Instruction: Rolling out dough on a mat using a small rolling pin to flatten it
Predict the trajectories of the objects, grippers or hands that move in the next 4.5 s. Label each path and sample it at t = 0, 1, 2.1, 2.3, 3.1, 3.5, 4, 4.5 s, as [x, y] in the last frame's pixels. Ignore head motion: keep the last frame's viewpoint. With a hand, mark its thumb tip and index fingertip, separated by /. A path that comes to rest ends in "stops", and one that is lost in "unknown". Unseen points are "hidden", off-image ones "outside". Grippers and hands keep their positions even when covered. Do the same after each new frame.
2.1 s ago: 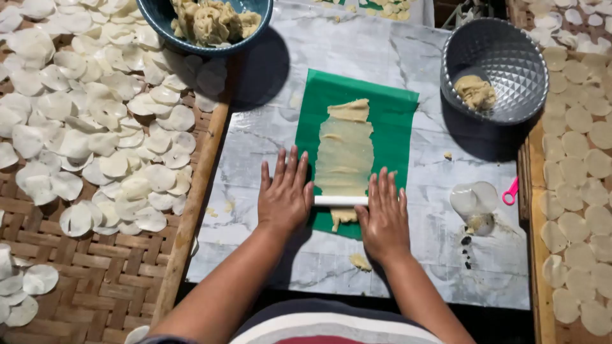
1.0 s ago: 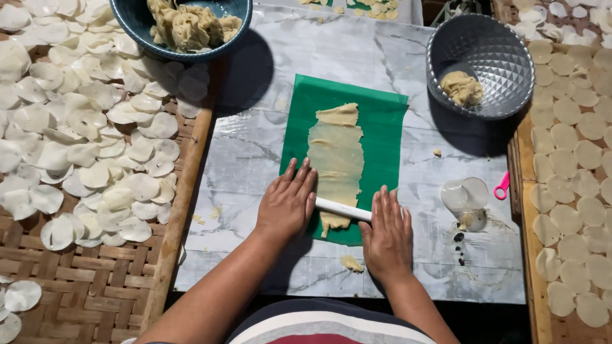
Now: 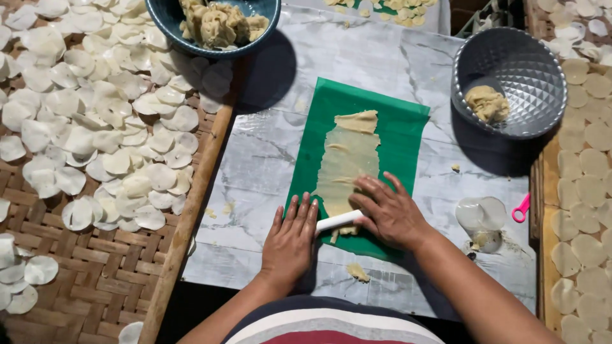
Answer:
small white rolling pin: [338, 221] [344, 215] [341, 196] [339, 215] [347, 224] [350, 219] [333, 220] [333, 211]
left hand: [316, 232]/[314, 201] [323, 196]/[323, 168] [333, 158]/[328, 129] [332, 191]/[327, 158] [334, 195]/[333, 163] [338, 187]/[331, 155] [314, 217]/[308, 187] [318, 202]/[311, 177]
right hand: [355, 220]/[352, 196] [365, 229]/[367, 215] [369, 180]/[386, 160] [363, 212]/[382, 190] [364, 232]/[385, 206] [367, 218]/[389, 192] [352, 217]/[358, 188] [346, 217]/[354, 206]

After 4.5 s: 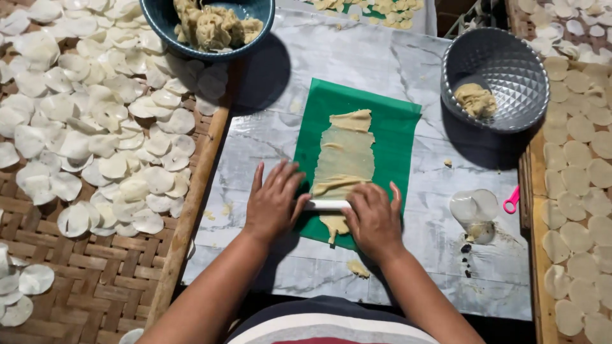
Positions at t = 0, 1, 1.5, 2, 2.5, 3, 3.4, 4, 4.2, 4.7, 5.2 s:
small white rolling pin: [327, 204] [339, 211] [336, 172] [333, 182] [333, 186] [331, 190] [329, 194] [331, 187] [333, 185] [371, 199] [340, 211]
green plastic mat: [351, 166] [351, 166] [351, 166] [351, 166] [351, 166] [351, 166] [351, 166] [351, 166] [351, 166] [348, 168] [344, 150]
flattened sheet of dough: [343, 172] [343, 172] [343, 172] [343, 172] [343, 172] [343, 172] [343, 172] [343, 172] [343, 172] [341, 174] [338, 155]
left hand: [311, 196]/[304, 172] [331, 214]/[338, 183] [324, 165]/[320, 138] [322, 177]/[320, 150] [316, 182]/[311, 173] [313, 180]/[308, 155] [324, 198]/[326, 161] [324, 189]/[326, 161] [320, 193]/[323, 165] [333, 247]/[346, 217] [332, 191]/[336, 165]
right hand: [339, 210]/[347, 199] [371, 228]/[369, 204] [357, 185]/[369, 156] [348, 196]/[369, 165] [365, 203]/[363, 187] [357, 198]/[366, 181] [350, 205]/[352, 190] [341, 192]/[351, 164] [352, 197]/[351, 180] [396, 234]/[397, 219] [366, 226]/[361, 208]

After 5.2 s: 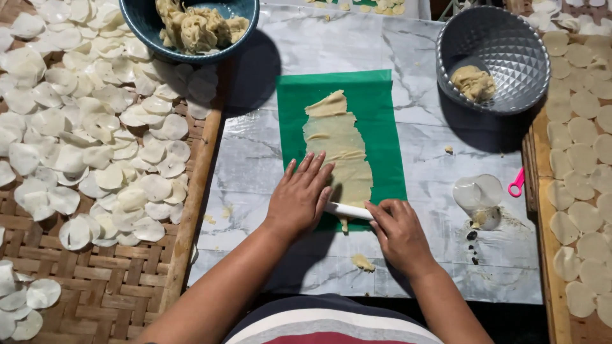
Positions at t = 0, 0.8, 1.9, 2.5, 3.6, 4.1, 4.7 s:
small white rolling pin: [342, 209] [341, 205] [342, 209] [339, 208] [333, 192] [381, 163] [354, 184]
left hand: [332, 189]/[334, 163] [318, 191]/[315, 158] [319, 187]/[315, 152] [317, 195]/[313, 164] [306, 172]/[291, 145] [331, 204]/[322, 176] [295, 192]/[283, 166]
right hand: [370, 222]/[364, 204] [372, 205]/[372, 184] [371, 198]/[385, 171] [361, 212]/[375, 184] [353, 193]/[364, 159] [414, 207]/[415, 194] [398, 205]/[392, 187]

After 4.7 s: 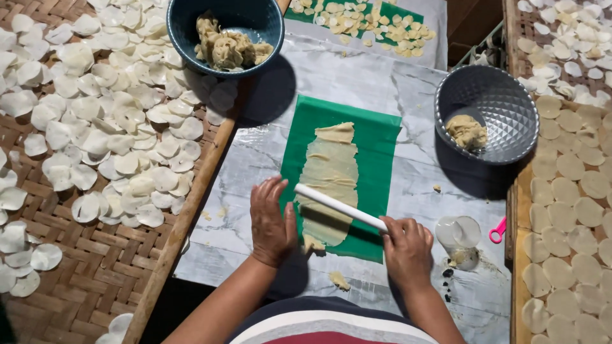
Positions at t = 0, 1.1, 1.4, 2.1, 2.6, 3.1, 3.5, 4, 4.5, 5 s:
small white rolling pin: [348, 210] [327, 201] [325, 215] [329, 184] [332, 176] [326, 197] [334, 179] [336, 156] [334, 175] [335, 153]
left hand: [292, 206]/[285, 181] [308, 176]/[297, 150] [300, 207]/[292, 180] [309, 165]/[301, 140] [313, 148]/[307, 127] [300, 195]/[294, 166] [310, 177]/[312, 158] [318, 130]/[311, 108] [314, 170]/[310, 145] [316, 137]/[312, 115]
right hand: [386, 236]/[383, 218] [347, 192]/[361, 168] [353, 227]/[350, 212] [346, 189]/[361, 164] [352, 160]/[364, 141] [345, 215]/[358, 185] [359, 190]/[362, 179] [355, 139]/[371, 118] [356, 189]/[357, 176] [350, 161]/[361, 137]

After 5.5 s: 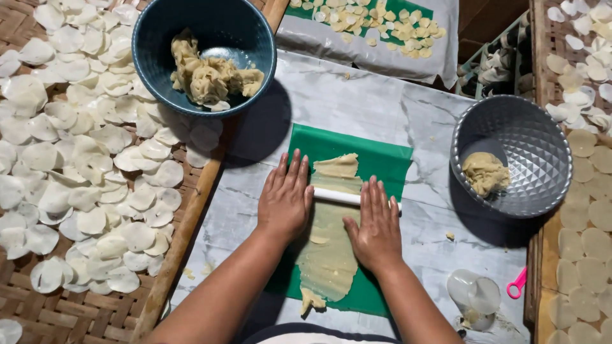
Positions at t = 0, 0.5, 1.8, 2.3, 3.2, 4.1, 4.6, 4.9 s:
small white rolling pin: [338, 197] [335, 188] [351, 167] [348, 176] [348, 174] [345, 172] [340, 186] [344, 170]
flattened sheet of dough: [331, 227] [334, 211] [333, 238] stops
left hand: [312, 188]/[306, 159] [321, 191]/[325, 178] [333, 142]/[325, 114] [334, 156]/[331, 129] [340, 143]/[333, 117] [335, 143]/[331, 118] [322, 183]/[322, 152] [332, 146]/[328, 121]
right hand: [345, 217]/[365, 185] [357, 159]/[360, 142] [363, 170]/[380, 144] [370, 194]/[369, 174] [362, 180]/[371, 157] [360, 167]/[380, 144] [355, 213]/[373, 183] [360, 168]/[382, 146]

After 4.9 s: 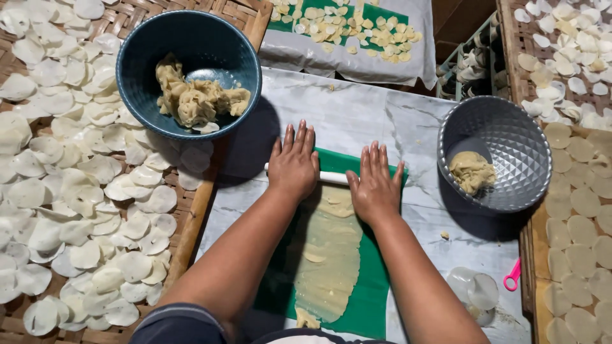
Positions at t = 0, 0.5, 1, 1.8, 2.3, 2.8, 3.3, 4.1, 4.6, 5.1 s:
small white rolling pin: [331, 177] [331, 195] [329, 205] [328, 202] [326, 230] [328, 225] [331, 237] [324, 251] [325, 250] [321, 253]
left hand: [317, 154]/[311, 129] [316, 181]/[307, 162] [309, 167]/[299, 135] [303, 175]/[298, 145] [295, 232]/[292, 200] [307, 194]/[298, 162] [316, 188]/[300, 155] [299, 226]/[297, 191] [304, 212]/[293, 178] [292, 226]/[288, 195]
right hand: [347, 173]/[366, 149] [361, 202]/[364, 185] [354, 180]/[367, 154] [353, 191]/[366, 168] [345, 249]/[360, 219] [359, 205]/[372, 181] [371, 198]/[386, 179] [356, 244]/[367, 217] [360, 227]/[375, 203] [356, 241]/[371, 217]

